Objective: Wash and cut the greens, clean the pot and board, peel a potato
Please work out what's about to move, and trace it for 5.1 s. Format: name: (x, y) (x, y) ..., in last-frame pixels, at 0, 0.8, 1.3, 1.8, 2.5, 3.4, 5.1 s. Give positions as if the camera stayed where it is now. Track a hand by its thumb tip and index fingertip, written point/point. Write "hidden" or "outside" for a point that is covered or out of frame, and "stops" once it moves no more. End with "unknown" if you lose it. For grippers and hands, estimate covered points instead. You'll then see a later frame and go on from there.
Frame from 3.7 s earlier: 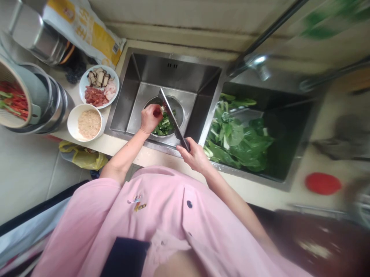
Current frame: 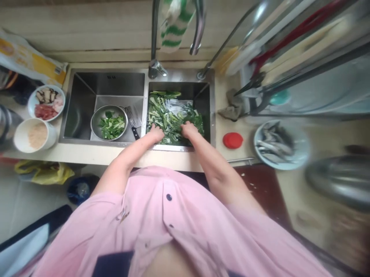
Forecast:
left hand: (159, 139)/(161, 140) (169, 125)/(166, 120) (163, 122)/(166, 122) (166, 123)/(165, 130) (169, 127)/(167, 126) (162, 129)/(163, 130) unknown
right hand: (182, 131)/(179, 129) (166, 129)/(166, 124) (172, 126)/(171, 130) (172, 129)/(170, 128) (169, 126)/(168, 125) (167, 135)/(169, 136) (166, 127)/(170, 132)

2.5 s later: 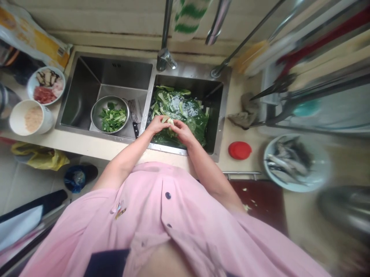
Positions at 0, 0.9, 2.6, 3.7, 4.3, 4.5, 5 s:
bunch of leafy greens: (167, 125) (167, 133) (167, 126) (166, 127) (167, 127) stops
left hand: (171, 126)/(169, 124) (163, 127)/(164, 127) unknown
right hand: (170, 125)/(170, 123) (168, 133)/(170, 135) (168, 125)/(171, 131) (167, 128)/(166, 124) (169, 127)/(167, 127) (170, 127)/(169, 129) (168, 131)/(169, 129)

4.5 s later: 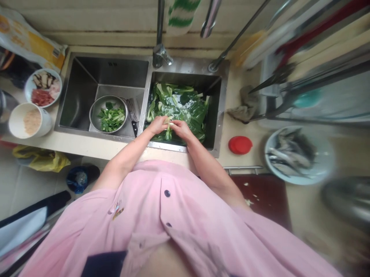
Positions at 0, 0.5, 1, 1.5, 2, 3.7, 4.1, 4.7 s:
bunch of leafy greens: (168, 127) (168, 127) (166, 127) (164, 125) (165, 132) (166, 120) (163, 122) (162, 118)
left hand: (168, 125)/(167, 126) (167, 125)/(167, 126) (165, 125)/(165, 122) (167, 128)/(166, 127) (162, 130)/(164, 127) (168, 121)/(167, 122) (169, 122)/(168, 121) (162, 122)/(162, 117)
right hand: (169, 125)/(168, 126) (167, 129)/(168, 126) (168, 123)/(167, 124) (166, 124)/(166, 124) (168, 133)/(169, 131) (167, 122)/(168, 122) (165, 126)/(165, 121) (175, 118)/(176, 123)

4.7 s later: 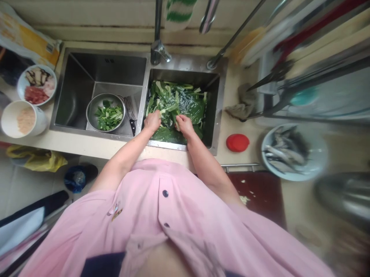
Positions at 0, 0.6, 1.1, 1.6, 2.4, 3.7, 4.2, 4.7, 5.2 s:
left hand: (160, 120)/(160, 116) (164, 112)/(160, 113) (165, 124)/(164, 121) (163, 122)/(160, 121) (166, 118)/(164, 117) unknown

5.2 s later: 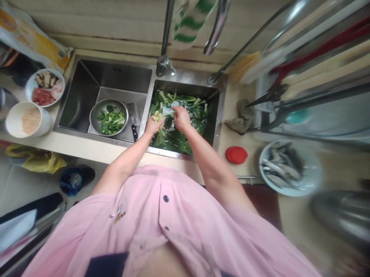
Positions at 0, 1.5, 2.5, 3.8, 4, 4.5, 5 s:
right hand: (174, 114)/(170, 110) (170, 137)/(168, 136) (176, 121)/(175, 123) (175, 125)/(174, 124) (178, 117)/(178, 117) (161, 126)/(166, 118) (171, 131)/(171, 133)

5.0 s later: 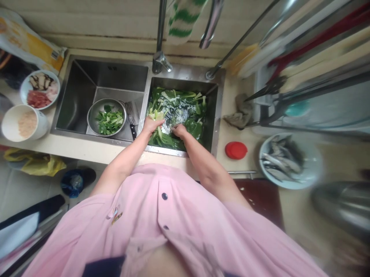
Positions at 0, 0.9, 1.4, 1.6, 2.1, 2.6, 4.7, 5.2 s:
cleaver with black handle: (131, 118) (131, 118) (131, 118) (131, 118) (131, 118) (131, 118) (137, 119) (138, 112)
bunch of leafy greens: (157, 120) (159, 120) (157, 121) (157, 121) (170, 120) (176, 119) (85, 110) (95, 124)
left hand: (167, 119)/(160, 120) (168, 122)/(162, 120) (168, 119)/(162, 120) (169, 119)/(163, 118) (181, 125)/(174, 118) (182, 123)/(174, 114) (90, 106)/(89, 110) (95, 112)/(90, 113)
right hand: (170, 129)/(169, 131) (166, 104)/(166, 100) (168, 126)/(169, 127) (174, 117)/(174, 115) (178, 118)/(179, 112) (167, 119)/(173, 109) (134, 134)/(139, 128) (134, 123)/(141, 119)

